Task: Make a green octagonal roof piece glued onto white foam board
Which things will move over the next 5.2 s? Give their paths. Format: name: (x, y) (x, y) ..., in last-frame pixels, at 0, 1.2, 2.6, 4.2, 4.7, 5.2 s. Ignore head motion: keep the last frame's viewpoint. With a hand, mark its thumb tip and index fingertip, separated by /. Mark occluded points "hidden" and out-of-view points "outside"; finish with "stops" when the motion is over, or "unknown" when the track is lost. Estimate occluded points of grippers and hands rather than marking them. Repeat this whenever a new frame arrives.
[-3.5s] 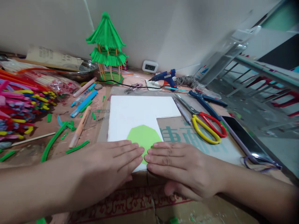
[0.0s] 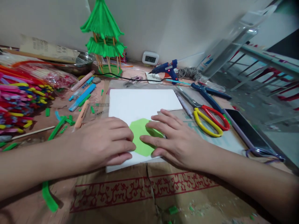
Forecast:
white L-shaped foam board: (137, 112) (137, 112) (137, 112) (139, 104) (136, 104) (137, 104)
green paper octagon: (144, 137) (144, 137) (144, 137) (141, 130) (143, 128) (139, 129)
right hand: (151, 157)/(142, 140) (155, 145)/(147, 134) (156, 174)/(150, 164) (146, 149)/(138, 126) unknown

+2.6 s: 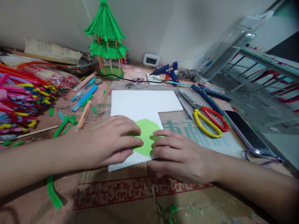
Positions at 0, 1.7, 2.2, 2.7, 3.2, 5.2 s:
gray yarn bundle: (189, 75) (189, 75) (189, 75) (189, 75) (189, 75) (266, 41)
white L-shaped foam board: (139, 113) (140, 104) (136, 104) (139, 103) (145, 102) (150, 101)
green paper octagon: (146, 137) (142, 130) (144, 128) (140, 130) stops
left hand: (131, 149)/(140, 147) (126, 152)/(137, 123) (131, 155)/(136, 124) (140, 74)/(138, 66) (142, 76)/(140, 72) (149, 69)/(151, 69)
right hand: (157, 173)/(150, 164) (147, 149)/(139, 126) unknown

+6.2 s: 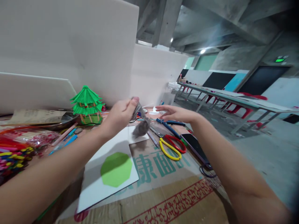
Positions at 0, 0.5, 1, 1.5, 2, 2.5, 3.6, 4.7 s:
gray yarn bundle: (140, 121) (69, 153) (117, 161) (134, 159) (94, 104) outside hidden hidden
left hand: (140, 99)/(134, 113) (75, 41)/(81, 84) (126, 157)/(140, 132) (141, 143)/(149, 134) (111, 95)/(119, 93) outside/(6, 90) (107, 179)/(118, 152) (113, 179)/(118, 153)
right hand: (161, 119)/(154, 108) (136, 125)/(129, 110) (128, 72)/(119, 72) (123, 148)/(119, 114) (98, 116)/(87, 81) (110, 139)/(94, 117) (123, 196)/(110, 186) (125, 182)/(116, 172)

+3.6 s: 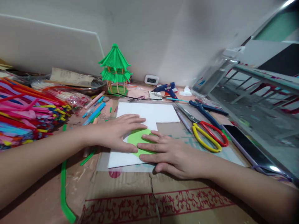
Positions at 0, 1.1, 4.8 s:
smartphone with purple case and strap: (248, 146) (248, 146) (254, 135)
left hand: (136, 151)/(146, 128) (142, 152)/(145, 128) (139, 153)/(144, 130)
right hand: (154, 172)/(139, 158) (163, 161)/(150, 148) (216, 152)/(228, 117)

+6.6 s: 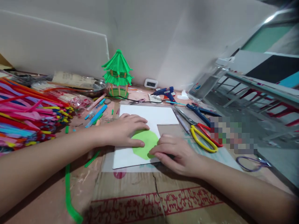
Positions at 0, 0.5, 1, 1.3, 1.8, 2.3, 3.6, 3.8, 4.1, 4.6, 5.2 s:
left hand: (145, 146)/(149, 131) (145, 145)/(148, 130) (144, 146)/(148, 130) (139, 151)/(148, 130) (137, 152)/(148, 130) (136, 149)/(149, 130) (142, 146)/(147, 131) (142, 148)/(148, 131) (140, 150)/(147, 131) (141, 146)/(147, 131) (143, 137)/(146, 130)
right hand: (156, 156)/(150, 157) (153, 166)/(147, 164) (152, 162)/(147, 162) (153, 159)/(146, 158) (152, 158)/(144, 157) (151, 160)/(144, 160) (152, 166)/(144, 160) (153, 171)/(144, 164) (153, 154)/(146, 150) (153, 170)/(145, 163) (154, 147)/(146, 142)

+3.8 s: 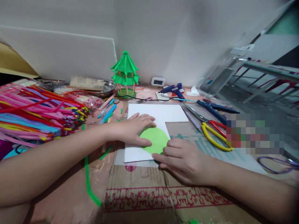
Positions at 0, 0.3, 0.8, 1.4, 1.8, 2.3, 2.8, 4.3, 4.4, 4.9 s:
left hand: (150, 145)/(155, 129) (148, 147)/(155, 128) (150, 143)/(155, 129) (151, 135)/(154, 127) (145, 128)/(153, 128) (151, 129)/(152, 129) (151, 133)/(152, 129) (153, 137)/(151, 129) (152, 138)/(151, 129) (147, 145)/(154, 129)
right hand: (162, 166)/(153, 159) (162, 151)/(154, 147) (161, 166)/(154, 159) (162, 143)/(154, 139) (162, 143)/(154, 140) (162, 146)/(155, 141) (163, 145)/(156, 141) (165, 147)/(162, 151) (165, 147)/(164, 153) (165, 146)/(161, 148)

